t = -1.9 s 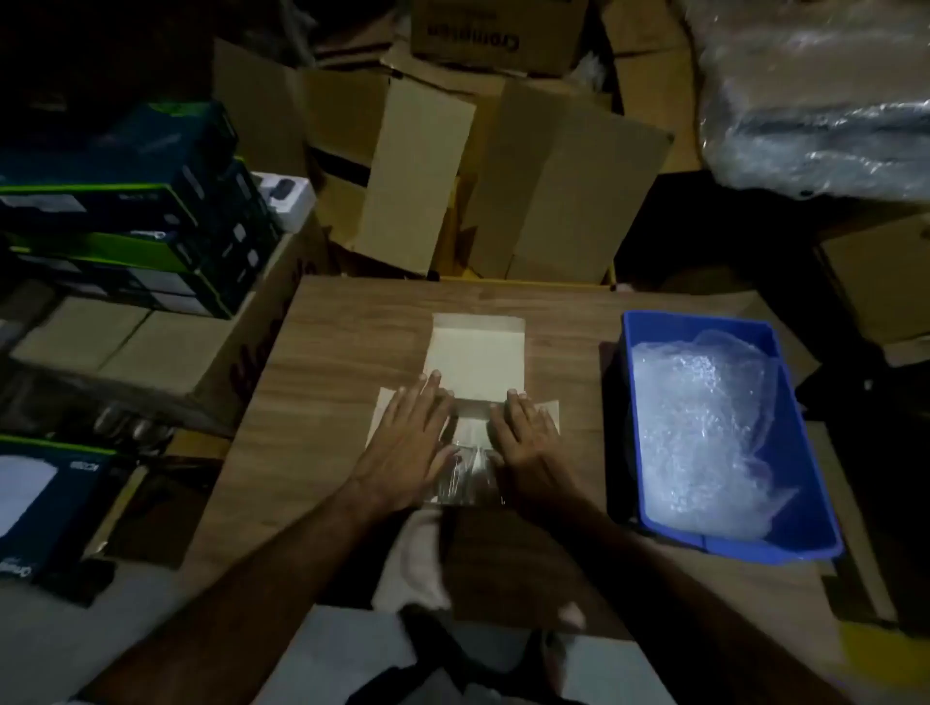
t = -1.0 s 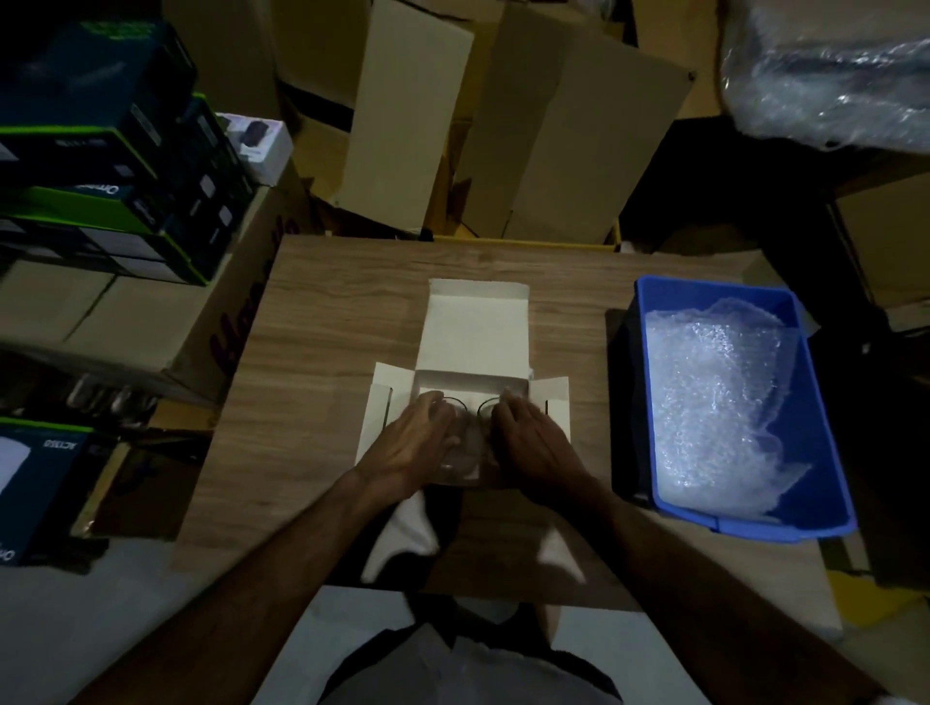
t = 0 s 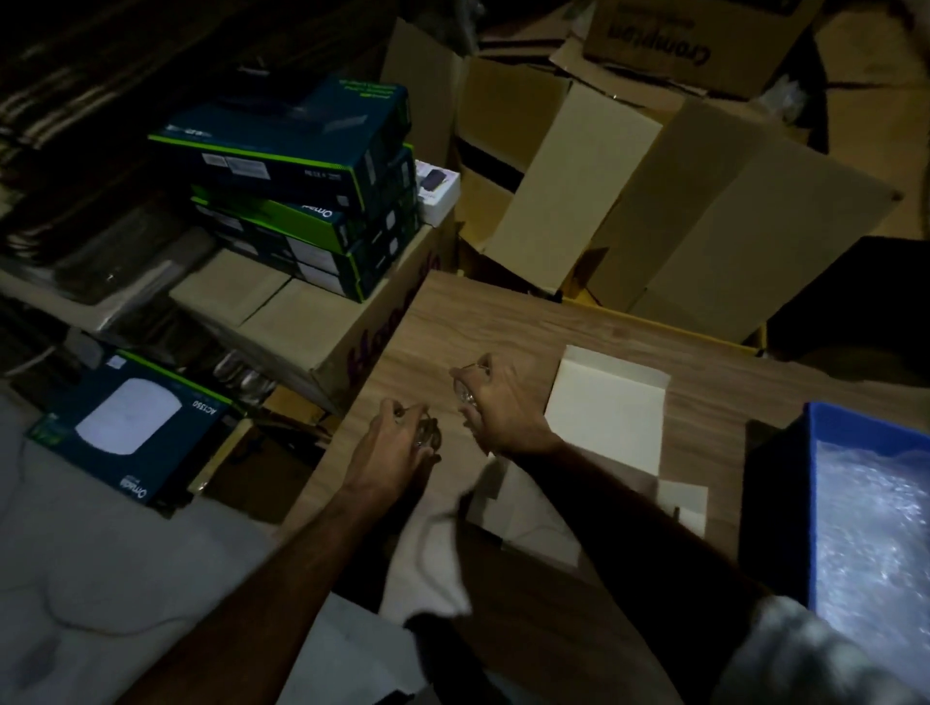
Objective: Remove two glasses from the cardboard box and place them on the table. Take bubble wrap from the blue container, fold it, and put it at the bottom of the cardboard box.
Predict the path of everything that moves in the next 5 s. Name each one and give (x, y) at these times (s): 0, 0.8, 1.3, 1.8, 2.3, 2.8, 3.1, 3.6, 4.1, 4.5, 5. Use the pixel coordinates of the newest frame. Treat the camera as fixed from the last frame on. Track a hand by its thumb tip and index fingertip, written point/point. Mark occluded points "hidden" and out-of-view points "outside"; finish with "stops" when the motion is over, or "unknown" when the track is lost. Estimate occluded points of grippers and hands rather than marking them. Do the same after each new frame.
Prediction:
clear drinking glass: (469, 388) (468, 408) stops
bubble wrap sheet: (875, 552) (875, 552) (875, 552) (875, 552) (854, 559) (890, 577) outside (873, 517) (696, 481) (681, 445) (631, 498)
left hand: (430, 449)/(425, 405) (441, 435)/(426, 392) (653, 476)/(658, 417) (859, 606)/(848, 540) (801, 572)/(837, 516) (815, 582)/(866, 533) (904, 701)/(898, 542) (899, 692)/(871, 517) (664, 443)/(673, 424) (626, 353)/(617, 357) (594, 435)/(538, 387)
right hand: (466, 404)/(457, 367) (474, 405)/(478, 375) (711, 490)/(739, 445) (868, 638)/(913, 580) (884, 638)/(856, 594) outside outside outside (767, 521)/(763, 479) (785, 470)/(766, 463) (753, 499)/(784, 445)

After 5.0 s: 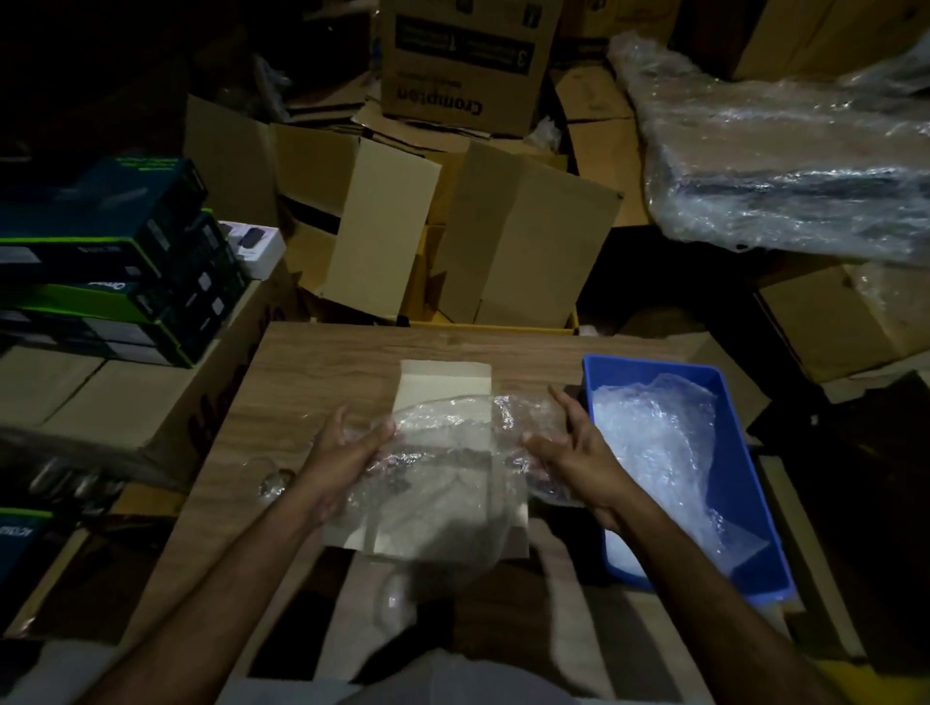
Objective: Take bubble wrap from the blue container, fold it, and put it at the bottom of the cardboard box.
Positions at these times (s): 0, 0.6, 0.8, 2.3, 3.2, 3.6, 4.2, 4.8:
bubble wrap sheet: (450, 472) (449, 484) (453, 490) (433, 509) (440, 504) (423, 499) stops
left hand: (400, 426)/(358, 400) (374, 446)/(381, 420) (383, 516)/(395, 463) (410, 465)/(377, 407) (415, 500)/(393, 447) (406, 498)/(416, 447) (418, 519)/(413, 491) (397, 529)/(402, 496)
right hand: (521, 439)/(543, 392) (542, 440)/(521, 445) (524, 454)/(514, 435) (473, 473)/(484, 464) (453, 469)/(469, 453) (444, 521)/(449, 461) (445, 496)/(452, 467) (443, 528)/(441, 490)

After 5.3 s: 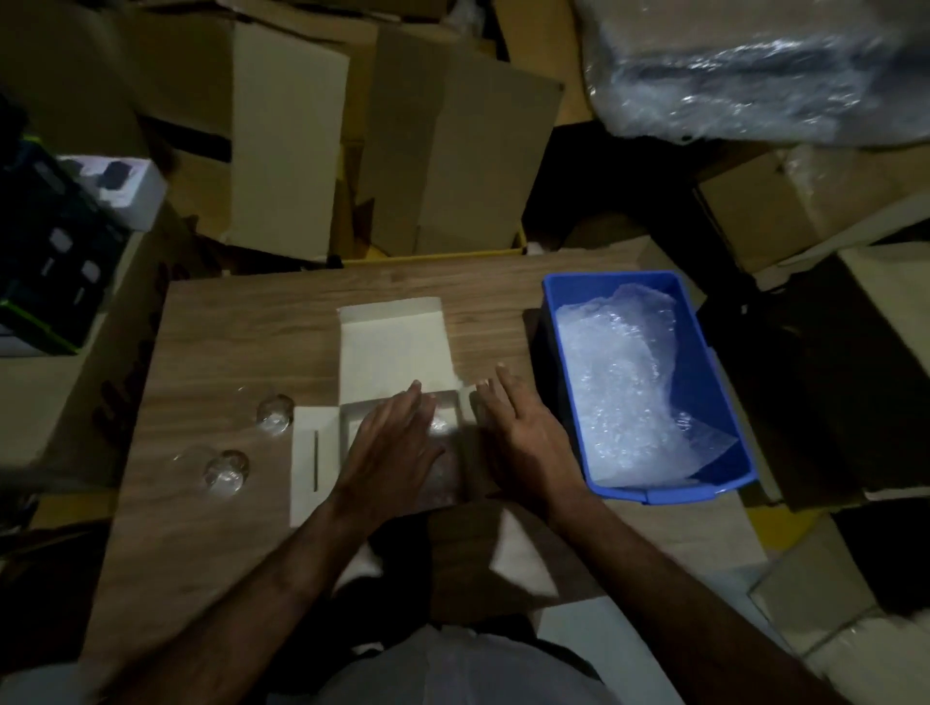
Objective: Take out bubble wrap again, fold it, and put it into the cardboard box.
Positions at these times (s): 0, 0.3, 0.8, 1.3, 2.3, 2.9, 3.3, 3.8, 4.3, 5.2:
bubble wrap sheet: (628, 390) (628, 390) (628, 390) (631, 380) (642, 390) (448, 420) (390, 401) (403, 475) (406, 455) (390, 424)
left hand: (439, 447)/(429, 403) (555, 415)/(539, 374) (586, 431)/(581, 378) (587, 420)/(593, 362) (578, 380)/(598, 324) (350, 417)/(403, 347) (319, 371)/(335, 362) (336, 419)/(354, 430) (372, 383)/(313, 365) (343, 412)/(338, 405)
right hand: (490, 432)/(486, 390) (595, 426)/(599, 383) (646, 460)/(631, 390) (645, 422)/(636, 407) (659, 388)/(660, 367) (506, 396)/(483, 351) (462, 350)/(455, 379) (437, 406)/(418, 393) (432, 381)/(467, 368) (449, 406)/(460, 404)

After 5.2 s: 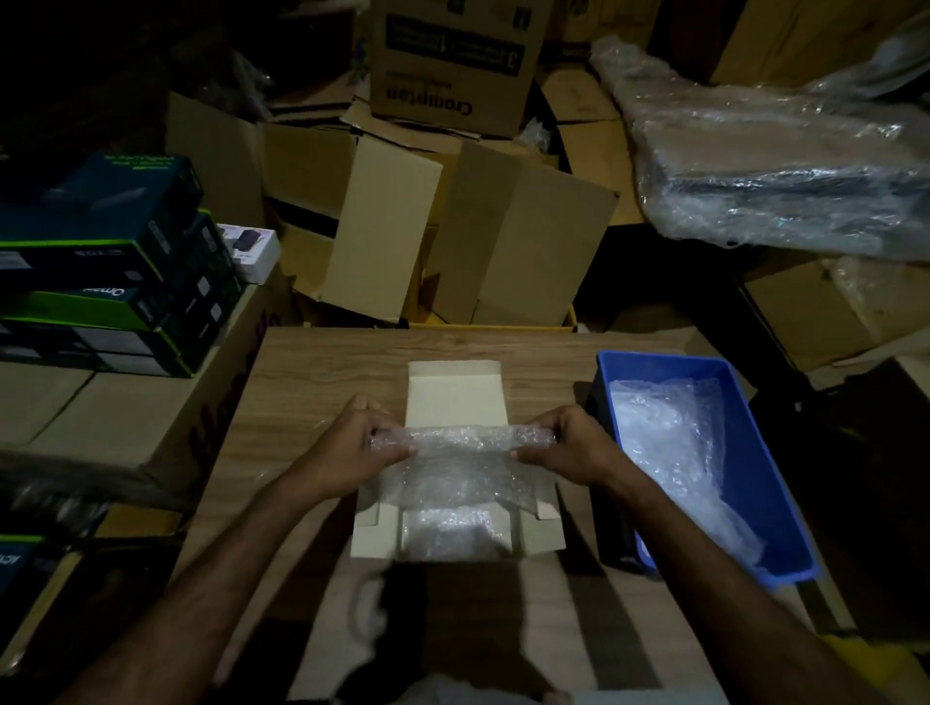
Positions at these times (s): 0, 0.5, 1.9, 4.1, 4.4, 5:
bubble wrap sheet: (462, 462) (463, 452) (453, 438) (460, 497) stops
left hand: (420, 447)/(415, 441) (418, 426)/(395, 399) (409, 485)/(390, 420) (427, 546)/(423, 510) (424, 521)/(428, 502) (426, 531)/(423, 498)
right hand: (512, 455)/(521, 454) (500, 430)/(513, 406) (499, 451)/(505, 390) (487, 506)/(494, 470) (465, 528)/(483, 505) (472, 525)/(477, 476)

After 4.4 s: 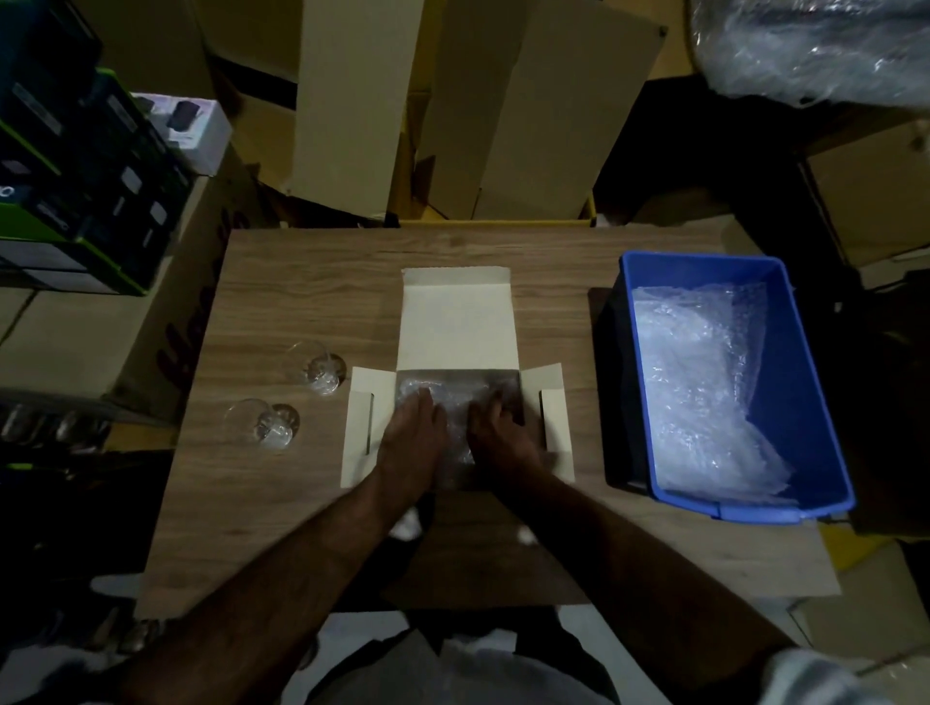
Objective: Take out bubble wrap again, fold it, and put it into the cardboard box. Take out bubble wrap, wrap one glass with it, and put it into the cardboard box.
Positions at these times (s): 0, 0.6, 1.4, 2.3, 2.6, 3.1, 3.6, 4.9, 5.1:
bubble wrap sheet: (456, 426) (454, 428) (466, 444) stops
bubble wrap sheet: (705, 390) (705, 390) (705, 390) (705, 390) (711, 379) (710, 381) (730, 384) (606, 329) (540, 332)
left hand: (420, 447)/(423, 426) (423, 456)/(418, 421) (524, 397)/(514, 338) (666, 410)/(663, 343) (659, 414)/(662, 345) (657, 417)/(662, 347) (657, 428)/(649, 376) (512, 297)/(568, 258) (477, 297)/(515, 251)
right hand: (464, 454)/(483, 428) (471, 451)/(476, 399) (581, 407)/(594, 353) (694, 447)/(674, 404) (688, 442)/(673, 415) (719, 427)/(697, 411) (705, 436)/(706, 426) (669, 337)/(650, 277) (594, 335)/(587, 266)

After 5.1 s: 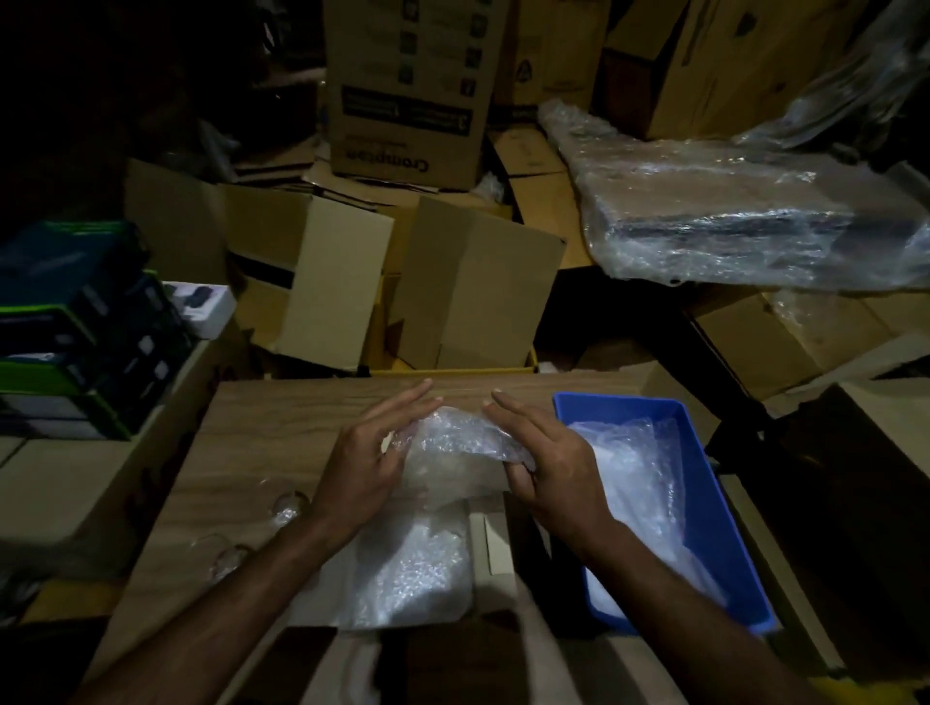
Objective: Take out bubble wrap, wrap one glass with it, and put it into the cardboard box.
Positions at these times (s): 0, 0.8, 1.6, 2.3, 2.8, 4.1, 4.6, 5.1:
bubble wrap sheet: (456, 451) (399, 442) (431, 460) (425, 528) (419, 500) (426, 463) (423, 440) (424, 430)
left hand: (413, 427)/(438, 393) (337, 445)/(370, 377) (387, 434)/(406, 399) (393, 480)/(405, 486) (383, 446)/(384, 434) (409, 435)/(415, 426) (398, 401)/(410, 399) (419, 421)/(393, 370)
right hand: (505, 454)/(491, 402) (463, 452)/(437, 401) (486, 441)/(466, 428) (465, 461)/(431, 466) (454, 479)/(448, 471) (458, 432)/(481, 442) (467, 414)/(457, 401) (459, 455)/(455, 402)

